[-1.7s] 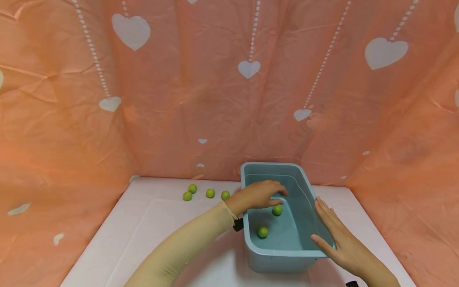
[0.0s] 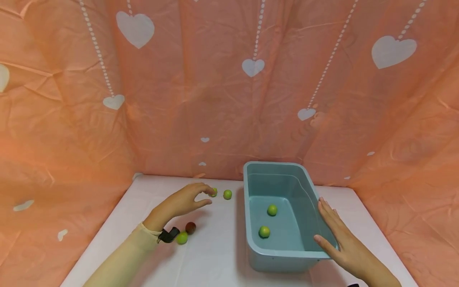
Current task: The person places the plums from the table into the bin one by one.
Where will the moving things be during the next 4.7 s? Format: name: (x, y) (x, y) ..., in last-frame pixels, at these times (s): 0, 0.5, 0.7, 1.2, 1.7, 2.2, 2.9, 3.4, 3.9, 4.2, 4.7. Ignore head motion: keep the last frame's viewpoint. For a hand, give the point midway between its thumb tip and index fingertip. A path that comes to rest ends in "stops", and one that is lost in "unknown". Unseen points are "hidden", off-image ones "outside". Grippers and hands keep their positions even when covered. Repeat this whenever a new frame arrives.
dark red plum: (190, 227) (190, 227) (190, 227) (190, 227) (191, 227) (191, 227) (195, 221) (200, 213) (208, 205) (214, 199) (226, 192)
left hand: (210, 199) (196, 214) (194, 219) (192, 227) (191, 230) (190, 230) (194, 223) (198, 214) (206, 205) (212, 201) (223, 194)

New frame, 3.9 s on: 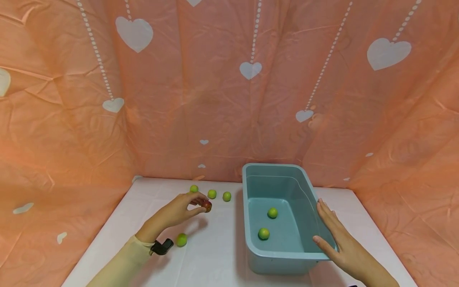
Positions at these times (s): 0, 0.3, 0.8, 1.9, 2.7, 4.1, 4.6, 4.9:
dark red plum: (207, 206) (213, 201) (225, 194) (257, 194) (268, 191) (281, 203) (281, 212) (276, 216)
left hand: (205, 207) (211, 202) (222, 195) (254, 195) (266, 192) (281, 206) (281, 215) (275, 219)

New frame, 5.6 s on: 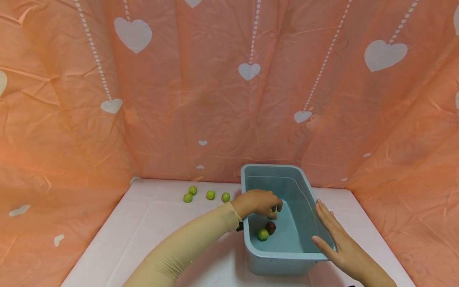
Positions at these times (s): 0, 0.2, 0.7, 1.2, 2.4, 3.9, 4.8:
green plum: hidden hidden hidden (182, 243) (182, 243) (181, 239) (188, 228)
left hand: (275, 217) (280, 214) (274, 205) (247, 197) (196, 218) (178, 242) (186, 228)

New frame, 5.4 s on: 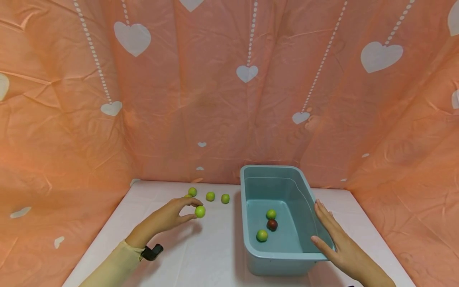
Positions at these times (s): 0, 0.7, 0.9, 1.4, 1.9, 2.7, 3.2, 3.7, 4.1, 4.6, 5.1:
green plum: (200, 211) (217, 196) (224, 193) (244, 194) (259, 196) (273, 198) (281, 204) (286, 214) (285, 224) (282, 228) (274, 247)
left hand: (196, 212) (214, 198) (220, 195) (240, 196) (256, 198) (270, 200) (278, 206) (283, 217) (282, 225) stops

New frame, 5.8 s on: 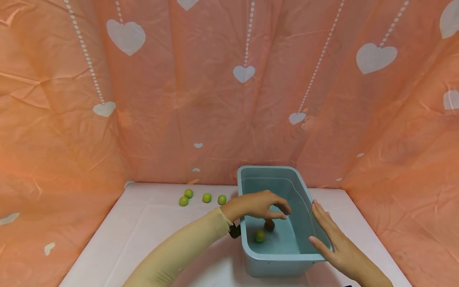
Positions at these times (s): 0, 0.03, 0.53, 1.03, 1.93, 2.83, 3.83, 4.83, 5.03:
green plum: (184, 201) (184, 201) (184, 201) (184, 201) (184, 201) (184, 201) (185, 197) (214, 191) (223, 188)
left hand: (285, 217) (285, 217) (262, 202) (238, 186) (197, 185) (182, 198) (183, 197) (213, 192) (221, 189)

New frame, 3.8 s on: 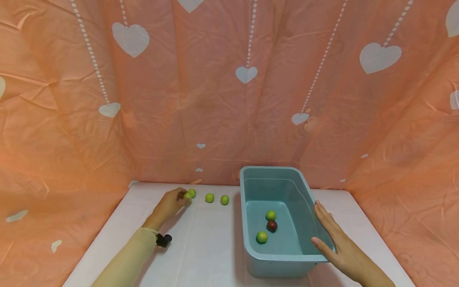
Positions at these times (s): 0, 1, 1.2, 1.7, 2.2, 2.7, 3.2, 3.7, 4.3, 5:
green plum: (188, 197) (216, 191) (225, 188) (247, 185) (266, 191) (274, 199) (281, 203) (288, 211) (282, 224) (279, 230)
left hand: (186, 197) (216, 192) (224, 189) (246, 187) (264, 193) (273, 201) (281, 205) (287, 213) (280, 226) (278, 228)

